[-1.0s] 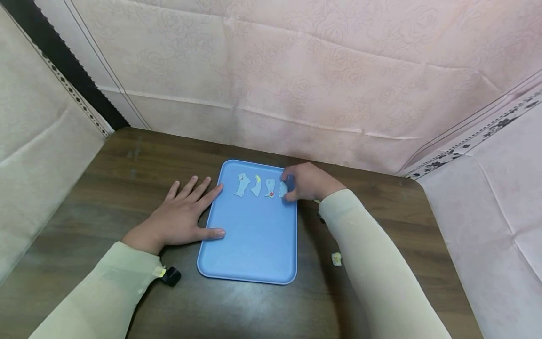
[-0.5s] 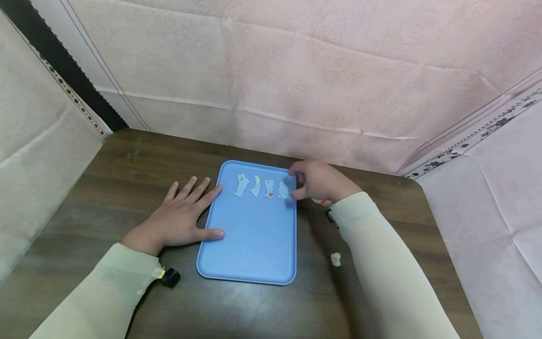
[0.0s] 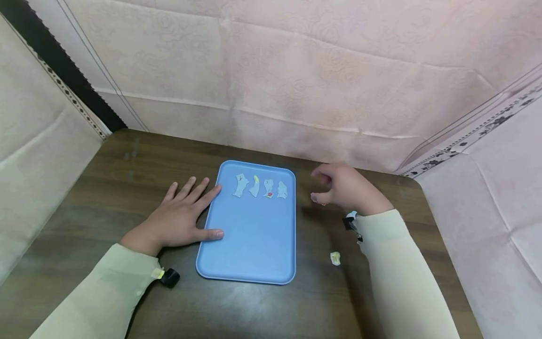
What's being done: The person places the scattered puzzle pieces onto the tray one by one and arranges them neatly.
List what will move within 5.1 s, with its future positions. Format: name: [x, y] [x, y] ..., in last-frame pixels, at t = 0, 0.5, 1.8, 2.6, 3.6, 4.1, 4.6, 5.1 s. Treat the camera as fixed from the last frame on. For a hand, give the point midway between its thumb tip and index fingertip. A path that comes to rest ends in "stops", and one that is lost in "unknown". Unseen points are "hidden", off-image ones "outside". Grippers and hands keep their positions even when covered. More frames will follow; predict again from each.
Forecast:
light blue tapered puzzle piece: [351, 215] [351, 215] [351, 219] [350, 218] [352, 214] [343, 207] [316, 195] [290, 186]
right hand: [311, 189] [335, 200] [350, 218] [350, 220] [351, 216] [343, 208] [317, 196] [291, 186]

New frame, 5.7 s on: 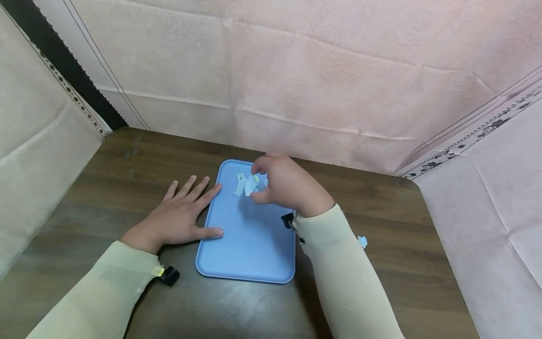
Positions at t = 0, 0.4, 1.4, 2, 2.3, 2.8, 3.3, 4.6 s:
light blue tapered puzzle piece: [251, 186] [236, 196] [233, 209] stops
right hand: [251, 186] [235, 196] [231, 208] [245, 201] [277, 189] [316, 190] [342, 210] [361, 246]

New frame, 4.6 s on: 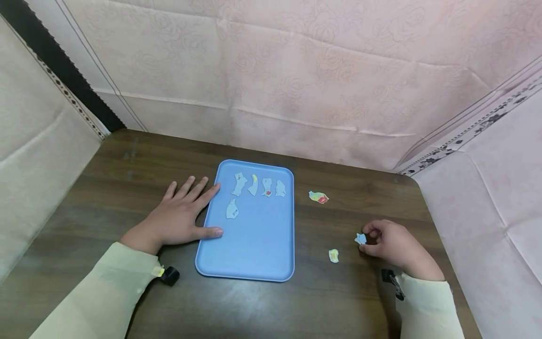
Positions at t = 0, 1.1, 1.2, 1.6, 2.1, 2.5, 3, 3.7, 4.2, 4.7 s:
small blue star-like puzzle piece: [361, 239] [360, 234] [359, 232] [349, 227] [323, 222] [297, 221] [267, 213] [249, 204] stops
right hand: [360, 243] [360, 238] [359, 236] [350, 230] [324, 226] [298, 224] [268, 215] [249, 206] stops

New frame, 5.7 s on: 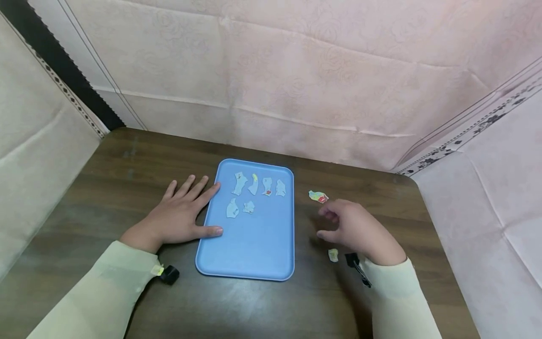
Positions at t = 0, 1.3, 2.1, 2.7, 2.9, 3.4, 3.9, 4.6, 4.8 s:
small yellow puzzle piece: [333, 255] [333, 254] [328, 244] [304, 224] [296, 218] [277, 204] [265, 203] stops
right hand: [318, 226] [332, 258] [329, 246] [305, 227] [296, 222] [276, 207] [264, 206] stops

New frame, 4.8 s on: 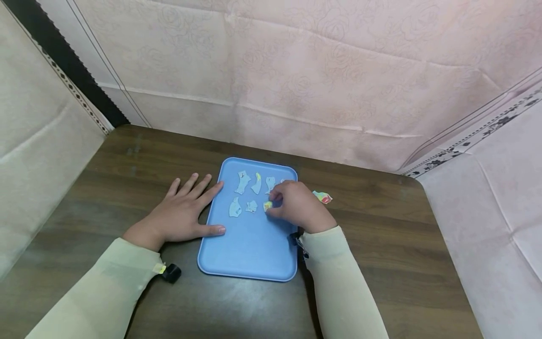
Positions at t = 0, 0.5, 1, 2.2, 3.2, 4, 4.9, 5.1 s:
red, green and blue puzzle piece: [322, 197] [322, 197] [322, 197] [316, 200] [312, 200] [309, 194] [284, 201] [282, 204]
right hand: [268, 207] [296, 194] [323, 195] [314, 202] [311, 204] [309, 197] [285, 204] [282, 207]

